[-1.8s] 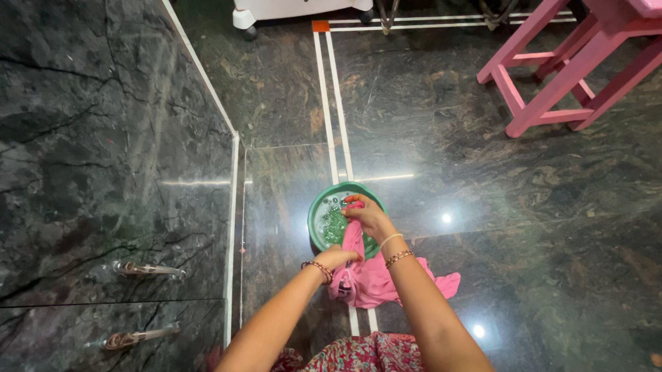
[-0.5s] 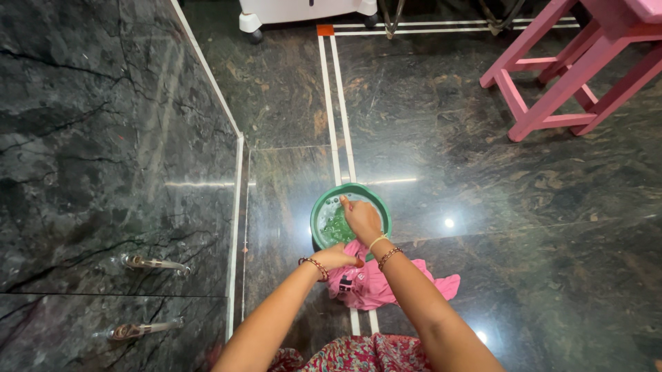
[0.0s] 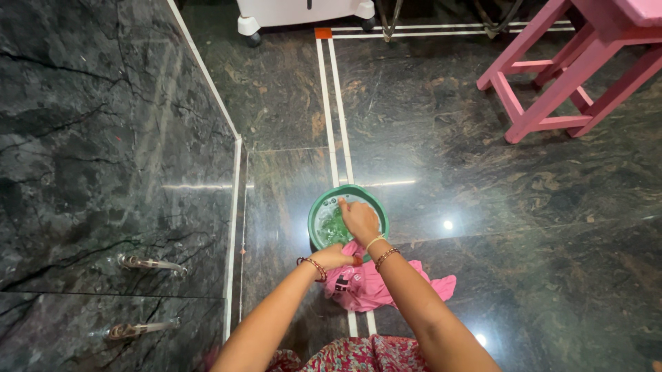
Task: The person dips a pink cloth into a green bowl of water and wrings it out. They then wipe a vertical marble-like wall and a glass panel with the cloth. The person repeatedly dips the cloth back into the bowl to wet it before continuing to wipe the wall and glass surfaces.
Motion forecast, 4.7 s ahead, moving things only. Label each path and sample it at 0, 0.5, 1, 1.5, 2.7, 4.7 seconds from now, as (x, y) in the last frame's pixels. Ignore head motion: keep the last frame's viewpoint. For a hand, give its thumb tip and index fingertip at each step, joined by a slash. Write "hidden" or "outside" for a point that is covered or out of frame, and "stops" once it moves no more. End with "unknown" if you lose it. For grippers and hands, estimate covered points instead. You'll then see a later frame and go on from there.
pink cloth: (367, 284) (363, 286) (361, 284) (374, 276) (158, 221) hidden
left hand: (359, 261)/(343, 252) (360, 260)/(348, 257) (362, 256)/(350, 250) (372, 256)/(371, 250) outside unknown
right hand: (340, 199)/(348, 216) (340, 205)/(346, 216) (345, 203)/(351, 218) (355, 198)/(359, 211) outside unknown

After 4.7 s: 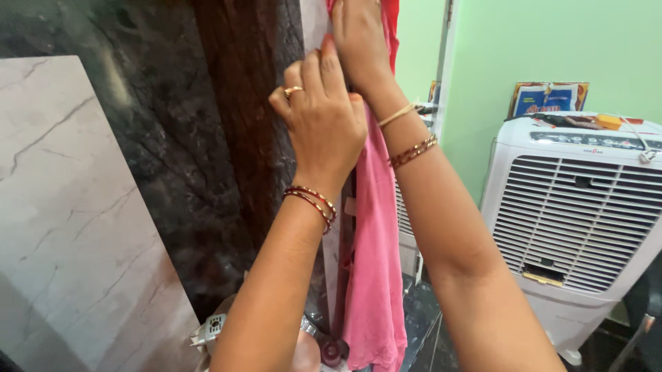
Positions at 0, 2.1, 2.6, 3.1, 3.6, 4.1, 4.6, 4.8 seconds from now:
pink cloth: (376, 207) hidden (413, 167) (418, 150) (420, 157) (417, 186) (397, 219) (394, 203)
left hand: (350, 93)/(327, 39) (429, 20)/outside (422, 16)/outside (427, 40)/outside (416, 35)/outside (417, 56)/(405, 4) (440, 52)/(415, 4) (447, 43)/outside

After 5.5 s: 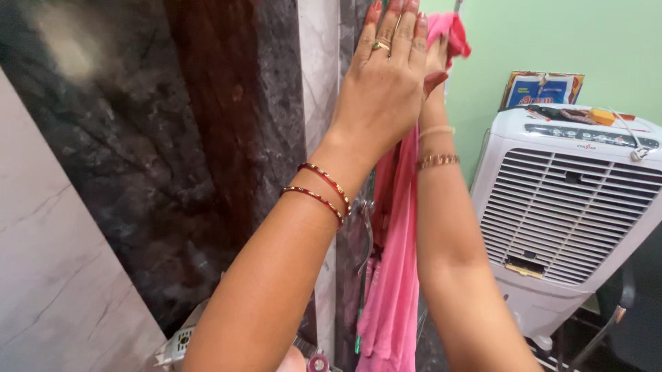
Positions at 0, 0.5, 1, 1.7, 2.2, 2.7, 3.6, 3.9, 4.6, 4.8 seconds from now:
pink cloth: (403, 207) (387, 273) (364, 354) outside outside (390, 347) (402, 254) (407, 267) (414, 221) (415, 247)
left hand: (443, 72)/(418, 10) (445, 90)/(419, 31) (412, 137)/(387, 80) (392, 228)/(356, 182) (393, 283)/(365, 237) (404, 273)/(374, 228) (378, 251)/(376, 210) stops
right hand: (410, 37)/(418, 12) (356, 138)/(368, 112) (348, 210)/(352, 188) (382, 235)/(349, 206) (389, 267)/(378, 241) (374, 202)/(389, 170) (427, 146)/(434, 133) (362, 218)/(392, 189) (440, 102)/(448, 87) (431, 144)/(440, 130)

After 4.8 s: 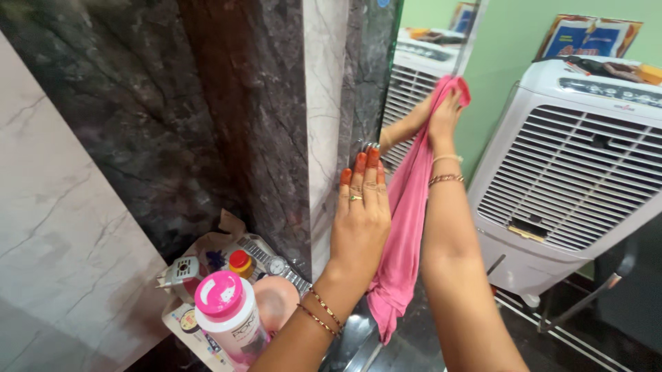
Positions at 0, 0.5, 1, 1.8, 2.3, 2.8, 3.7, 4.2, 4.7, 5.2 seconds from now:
pink cloth: (413, 202) (402, 224) (395, 220) (393, 215) (383, 244) (385, 267) (357, 305) (349, 322) (370, 243) (355, 306)
left hand: (374, 199)/(377, 162) (374, 201)/(375, 162) (374, 201)/(375, 162) (370, 210)/(371, 171) (367, 222)/(369, 183) (343, 228)/(346, 198) (329, 239)/(337, 207) (334, 233)/(335, 208) (334, 239)/(336, 210) (335, 229)/(334, 208)
right hand: (442, 96)/(455, 80) (434, 137)/(439, 132) (406, 145)/(418, 130) (414, 124)/(429, 110) (408, 172)/(413, 163) (347, 217)/(374, 200) (357, 205)/(373, 181) (350, 221)/(372, 199) (374, 101)/(411, 91) (357, 187)/(369, 176)

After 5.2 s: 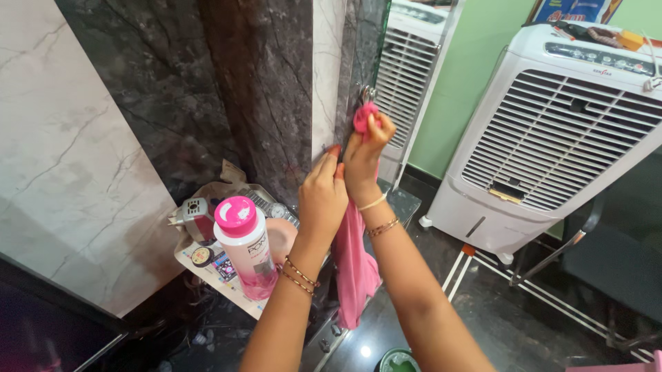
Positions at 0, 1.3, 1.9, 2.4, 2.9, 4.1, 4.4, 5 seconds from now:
pink cloth: (354, 238) (363, 247) (354, 286) (341, 314) (341, 311) (367, 282) (372, 275) (395, 220)
left hand: (339, 164)/(338, 146) (357, 168)/(361, 151) (358, 165)/(357, 152) (356, 167)/(356, 153) (357, 166)/(357, 152) (358, 160)/(355, 157) stops
right hand: (358, 132)/(370, 120) (332, 204)/(338, 185) (338, 250)/(345, 239) (338, 256)/(347, 247) (338, 252)/(342, 238) (381, 203)/(381, 194) (392, 192)/(390, 188) (413, 147)/(414, 142)

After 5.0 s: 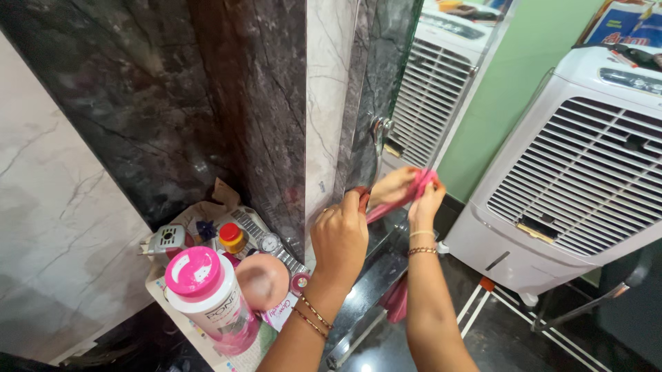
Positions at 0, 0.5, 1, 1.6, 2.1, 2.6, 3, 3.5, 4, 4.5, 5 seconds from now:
pink cloth: (405, 258) (433, 201) (414, 249) (383, 248) (380, 271) (391, 275) (384, 249) (377, 273) (387, 264) (385, 277) (382, 272)
left hand: (362, 203)/(360, 195) (367, 202)/(362, 200) (367, 202)/(362, 203) (360, 206)/(359, 202) (364, 206)/(358, 206) (359, 209)/(356, 204) (363, 207)/(361, 200) (365, 205)/(361, 201) (376, 210)/(374, 207) (399, 146)/(408, 103) (384, 141)/(378, 127)
right hand: (433, 178)/(434, 173) (472, 106)/(481, 94) (388, 222)/(397, 199) (420, 137)/(440, 115) (378, 185)/(396, 154) (353, 224)/(371, 199) (386, 157)/(404, 123) (404, 179)/(420, 160) (390, 158)/(414, 128) (366, 170)/(406, 142) (392, 173)/(414, 145)

